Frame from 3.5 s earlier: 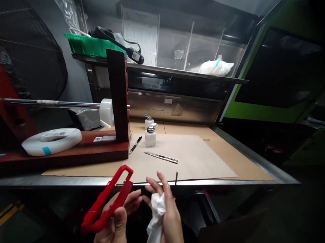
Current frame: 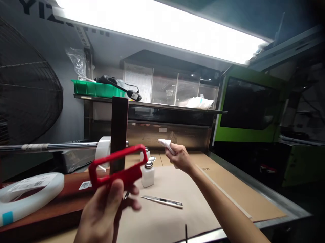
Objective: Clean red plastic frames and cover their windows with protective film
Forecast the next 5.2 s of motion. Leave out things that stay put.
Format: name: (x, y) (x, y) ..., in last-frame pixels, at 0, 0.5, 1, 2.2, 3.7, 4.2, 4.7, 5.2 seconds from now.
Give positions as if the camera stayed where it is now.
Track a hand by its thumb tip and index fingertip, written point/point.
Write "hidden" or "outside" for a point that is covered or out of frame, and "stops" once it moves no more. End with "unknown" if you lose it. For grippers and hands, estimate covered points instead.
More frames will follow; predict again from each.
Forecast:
white wiping cloth: (167, 144) (322, 72) hidden hidden hidden hidden hidden hidden
right hand: (166, 150)/(163, 154) (293, 103)/(298, 49) unknown

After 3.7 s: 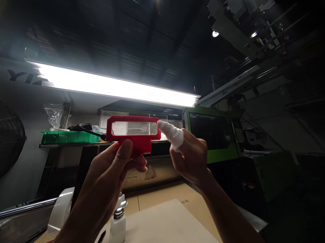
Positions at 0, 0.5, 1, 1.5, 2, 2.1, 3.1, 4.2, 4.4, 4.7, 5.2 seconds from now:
red plastic frame with window: (134, 131) (135, 132) (134, 133) (137, 134) (140, 136) (139, 136) (138, 135) outside outside outside outside
white wiping cloth: (173, 134) (162, 133) (162, 133) (160, 135) (164, 120) (159, 125) (166, 135) (178, 204) outside outside outside
left hand: (136, 142)/(144, 151) (136, 141)/(144, 151) (135, 141)/(144, 150) (138, 142)/(145, 151) (140, 144)/(147, 157) (141, 145)/(147, 157) (138, 144)/(145, 152) outside unknown
right hand: (172, 143)/(157, 136) (166, 137)/(153, 130) (166, 135)/(155, 131) (166, 138)/(155, 136) (166, 127)/(159, 125) (167, 130)/(158, 126) (171, 141)/(162, 136) (173, 192)/(187, 215) outside outside (58, 238)/(64, 239)

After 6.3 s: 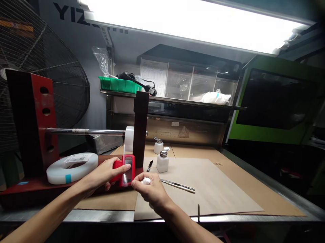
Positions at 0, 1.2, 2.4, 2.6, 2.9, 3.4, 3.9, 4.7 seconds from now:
red plastic frame with window: (125, 170) (125, 171) (124, 172) (124, 172) (124, 172) (126, 176) (128, 180) (118, 174)
white wiping cloth: (146, 181) (167, 178) hidden hidden hidden (180, 177) (169, 166) (137, 183)
silver utility knife: (178, 186) (167, 181) (142, 153) (141, 154) (138, 155) (172, 175) (174, 176) (182, 180)
right hand: (131, 184)/(135, 186) (161, 178)/(160, 177) (151, 152)/(146, 155) (151, 154)/(145, 156) (147, 155)/(143, 156) (177, 178)/(174, 176) (158, 165)/(157, 170) (126, 185)/(124, 187)

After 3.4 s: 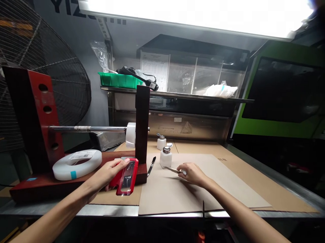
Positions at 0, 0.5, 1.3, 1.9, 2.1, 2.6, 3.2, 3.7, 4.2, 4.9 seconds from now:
red plastic frame with window: (129, 172) (131, 177) (121, 170) (120, 158) (121, 158) (123, 157) (122, 158) (126, 161) stops
white wiping cloth: (183, 173) (172, 162) (140, 179) (147, 153) (146, 152) (144, 155) (146, 152) (146, 169) stops
silver utility knife: (175, 171) (178, 172) (187, 177) stops
right hand: (180, 174)/(177, 172) (161, 161)/(160, 166) (129, 181)/(127, 183) (134, 147)/(136, 154) (134, 148)/(136, 155) (138, 143)/(137, 152) (133, 151)/(137, 154) (130, 171)/(137, 174) (132, 172)/(137, 176) (137, 169)/(133, 167)

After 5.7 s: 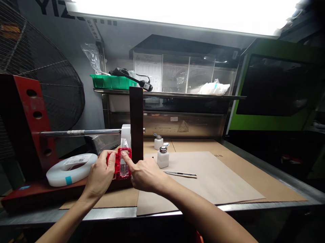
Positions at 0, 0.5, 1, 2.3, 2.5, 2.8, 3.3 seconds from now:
red plastic frame with window: (122, 163) (119, 164) (120, 164) (118, 178) (127, 183) (132, 200) (118, 241)
white wiping cloth: (146, 168) (160, 162) (171, 157) (176, 174) (181, 173) (168, 185) (156, 229)
silver utility knife: (180, 174) (173, 174) (163, 154) (169, 177) (174, 179) (180, 178) (180, 178)
left hand: (116, 153)/(117, 156) (118, 151)/(115, 157) (127, 151)/(116, 157) (126, 162)/(117, 172) (134, 165)/(125, 176) (148, 187)/(147, 189) outside
right hand: (132, 176)/(124, 153) (173, 168)/(174, 170) (166, 157)/(166, 156) (173, 178)/(173, 177) (174, 175)/(173, 174) (155, 188)/(149, 186) outside

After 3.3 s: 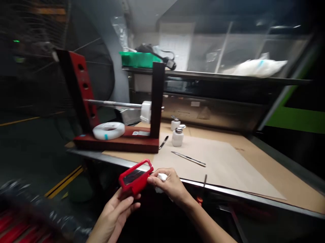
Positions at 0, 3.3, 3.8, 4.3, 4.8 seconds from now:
red plastic frame with window: (136, 178) outside (216, 100) (234, 52) (243, 47)
white wiping cloth: (161, 180) hidden outside hidden hidden
left hand: (136, 195)/(133, 183) outside (235, 120)/(223, 118) (243, 82)/(228, 89) (259, 74)/(229, 93)
right hand: (145, 182)/(147, 184) outside (294, 111)/(277, 113) unknown

